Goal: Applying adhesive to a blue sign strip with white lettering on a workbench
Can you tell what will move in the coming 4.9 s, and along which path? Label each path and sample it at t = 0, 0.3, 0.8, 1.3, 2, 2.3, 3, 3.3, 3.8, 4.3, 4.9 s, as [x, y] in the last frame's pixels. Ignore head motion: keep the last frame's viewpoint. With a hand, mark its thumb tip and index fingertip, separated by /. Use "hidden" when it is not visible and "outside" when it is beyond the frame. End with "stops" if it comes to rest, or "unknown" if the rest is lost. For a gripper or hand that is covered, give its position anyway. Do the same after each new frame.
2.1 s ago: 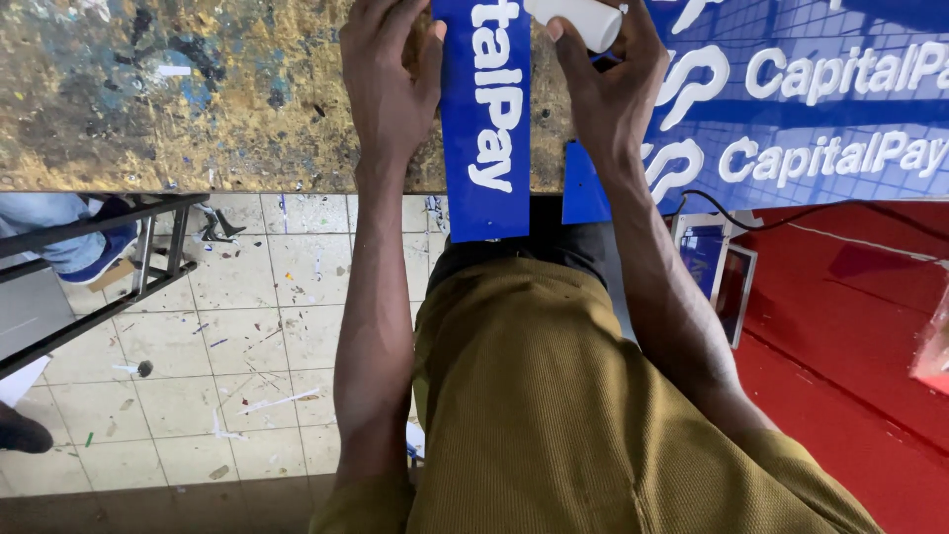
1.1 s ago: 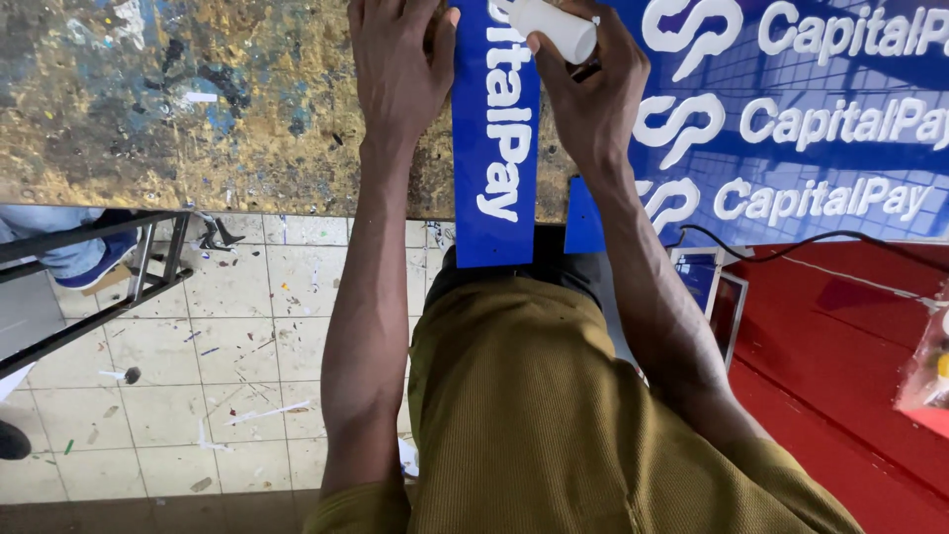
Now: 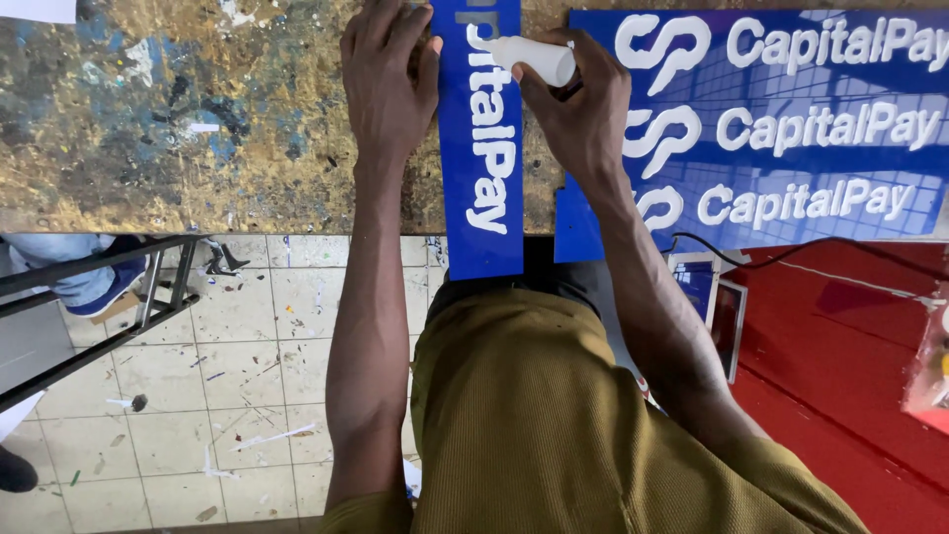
small white glue bottle with nozzle: [534, 59] [554, 52] [550, 48] [551, 47] [530, 47] [542, 42] [506, 40] [508, 47] [506, 39] [526, 41] [530, 46]
right hand: [516, 70]/[538, 45] [537, 62]/[559, 41] [531, 59]/[556, 30] [531, 57]/[553, 30] [512, 61]/[537, 32] [523, 52]/[550, 28] [490, 56]/[513, 22] [492, 59]/[513, 29] [490, 56]/[512, 22] [509, 53]/[529, 23] [511, 60]/[537, 26]

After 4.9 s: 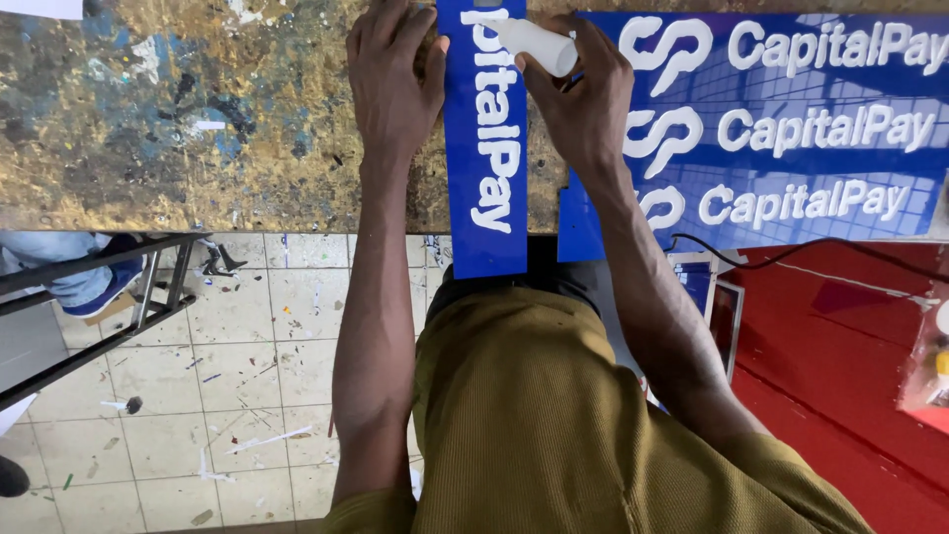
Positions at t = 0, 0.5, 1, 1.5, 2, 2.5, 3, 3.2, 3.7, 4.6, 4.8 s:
small white glue bottle with nozzle: [537, 44] [537, 42] [550, 46] [553, 32] [536, 33] [536, 34] [550, 29] [547, 23] [536, 15] [547, 16] [547, 25]
right hand: [518, 58]/[544, 24] [520, 55]/[542, 24] [532, 57]/[557, 28] [533, 37]/[558, 19] [517, 43]/[540, 18] [517, 44]/[540, 17] [530, 36]/[555, 12] [528, 33]/[554, 6] [517, 28]/outside [528, 28]/outside [530, 34]/[555, 8]

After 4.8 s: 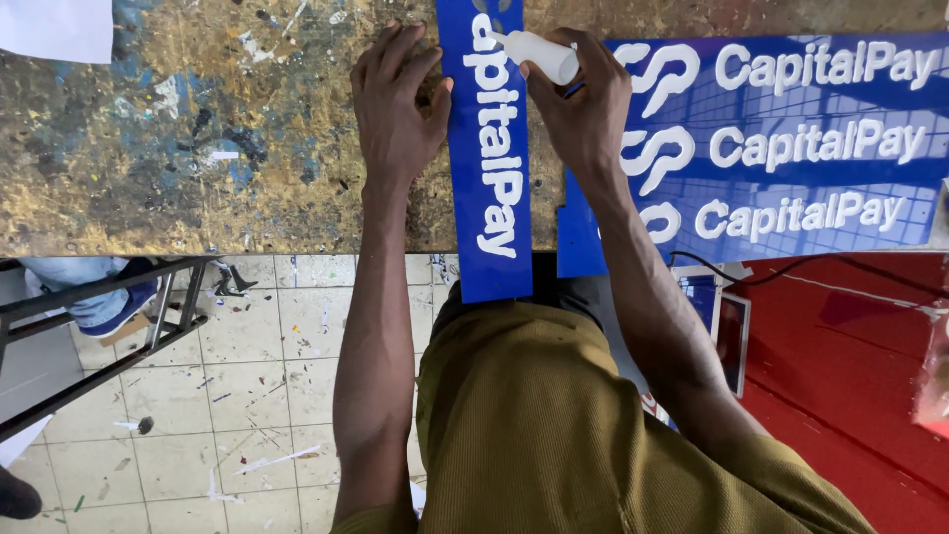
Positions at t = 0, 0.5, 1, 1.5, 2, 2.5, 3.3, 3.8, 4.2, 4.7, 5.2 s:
small white glue bottle with nozzle: [540, 56] [545, 63] [548, 63] [546, 45] [544, 46] [548, 49] [571, 111] [556, 143] [542, 133] [524, 138] [534, 134]
blue CapitalPay sign strip: [486, 92] [486, 92] [486, 92] [486, 92] [486, 92] [486, 92] [476, 181] [472, 197] stops
left hand: [452, 77]/[440, 49] [452, 76]/[441, 49] [451, 77]/[439, 49] [451, 76]/[441, 50] [451, 77]/[440, 49] [453, 78]/[440, 48] [442, 150]/[445, 126] [445, 120]/[443, 88] stops
right hand: [524, 65]/[547, 40] [529, 73]/[551, 49] [532, 70]/[553, 47] [533, 59]/[551, 30] [528, 55]/[551, 28] [532, 59]/[554, 32] [562, 122]/[575, 97] [543, 158]/[557, 133] [526, 145]/[542, 124] [509, 150]/[528, 122] [517, 143]/[537, 119]

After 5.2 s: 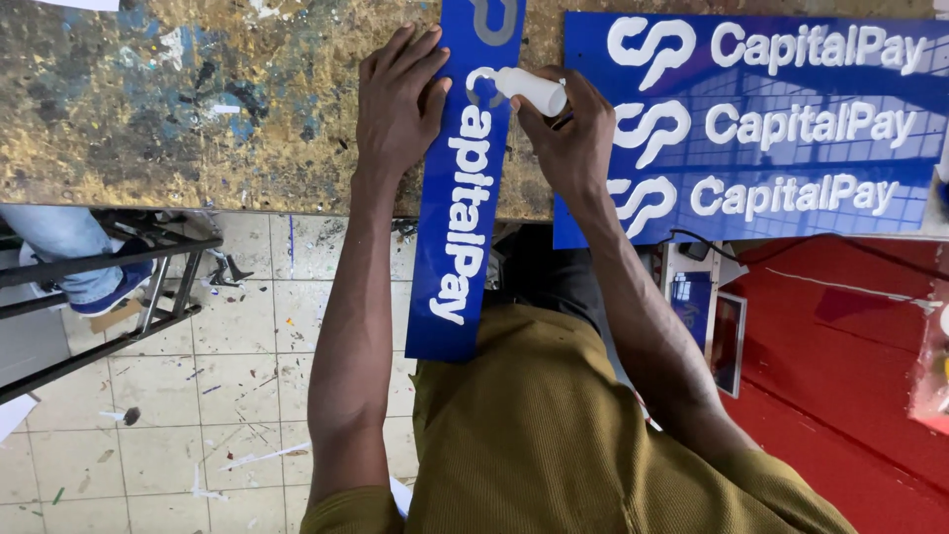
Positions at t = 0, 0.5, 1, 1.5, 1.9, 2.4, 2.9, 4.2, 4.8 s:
small white glue bottle with nozzle: [531, 90] [519, 108] [522, 106] [525, 106] [523, 104] [544, 95] [542, 116] [550, 96] [546, 97]
right hand: [514, 99]/[534, 75] [504, 120]/[522, 94] [506, 119]/[521, 91] [509, 119]/[524, 88] [506, 115]/[522, 88] [528, 108]/[544, 82] [529, 127]/[543, 102] [536, 108]/[552, 82] [532, 110]/[549, 84]

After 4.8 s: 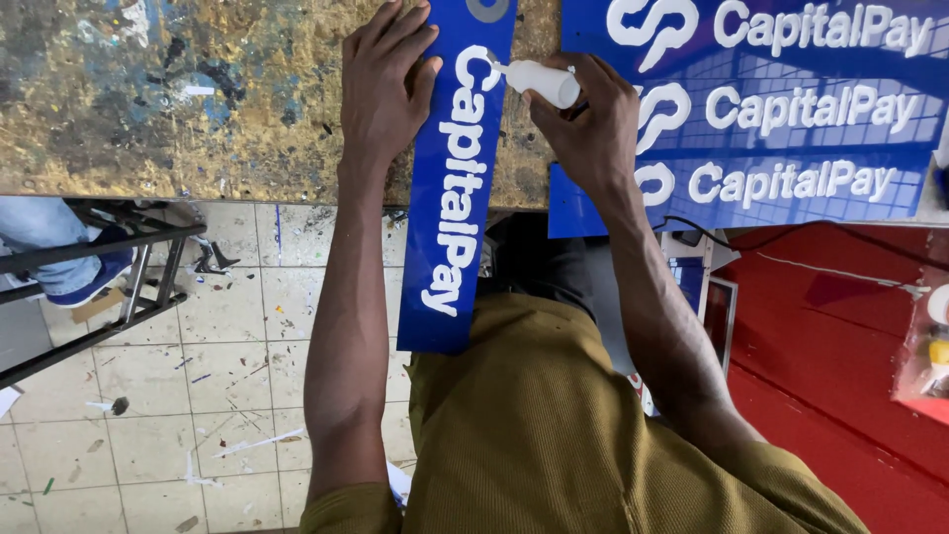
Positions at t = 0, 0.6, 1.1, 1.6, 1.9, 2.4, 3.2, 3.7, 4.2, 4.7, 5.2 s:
small white glue bottle with nozzle: [541, 82] [539, 72] [536, 68] [543, 99] [546, 89] [549, 76] [552, 71] [533, 59] [538, 64] [555, 65] [556, 60]
blue CapitalPay sign strip: [457, 142] [457, 142] [457, 142] [457, 142] [457, 142] [457, 142] [451, 168] stops
left hand: [439, 62]/[436, 25] [440, 61]/[436, 25] [440, 61]/[436, 25] [439, 61]/[436, 24] [438, 61]/[435, 25] [439, 62]/[437, 27] [446, 72]/[437, 65] [446, 74]/[448, 51] stops
right hand: [526, 95]/[544, 68] [523, 86]/[542, 58] [520, 83]/[539, 55] [530, 111]/[547, 85] [531, 103]/[551, 73] [532, 90]/[552, 61] [534, 83]/[556, 60] [513, 72]/[535, 49] [521, 75]/[541, 51] [539, 76]/[558, 53] [542, 69]/[559, 46]

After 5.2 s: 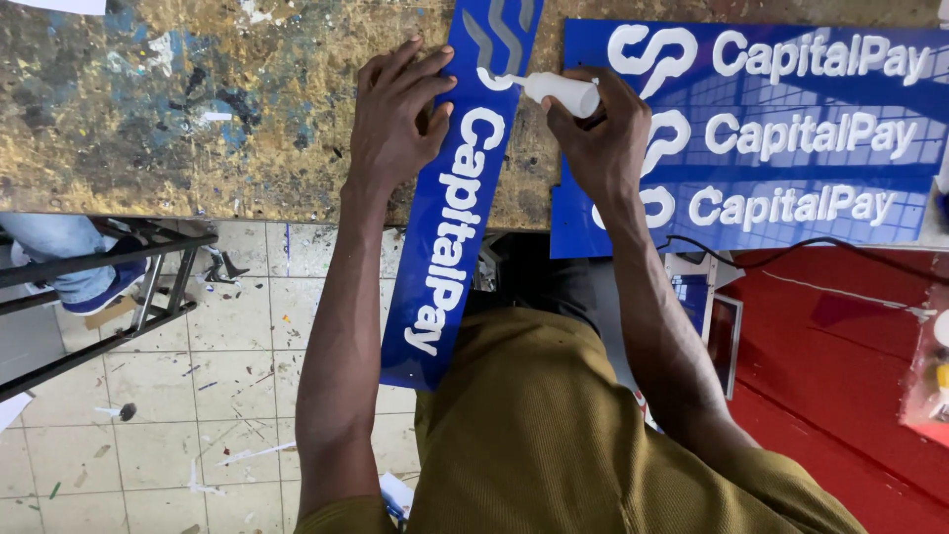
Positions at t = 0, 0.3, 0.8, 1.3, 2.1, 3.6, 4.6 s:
small white glue bottle with nozzle: [560, 93] [561, 91] [558, 98] [558, 89] [564, 76] [564, 63] [551, 62]
right hand: [546, 102]/[563, 80] [548, 101]/[567, 78] [544, 107]/[562, 85] [545, 99]/[563, 75] [554, 93]/[570, 64] [551, 76]/[568, 50] [545, 78]/[554, 49]

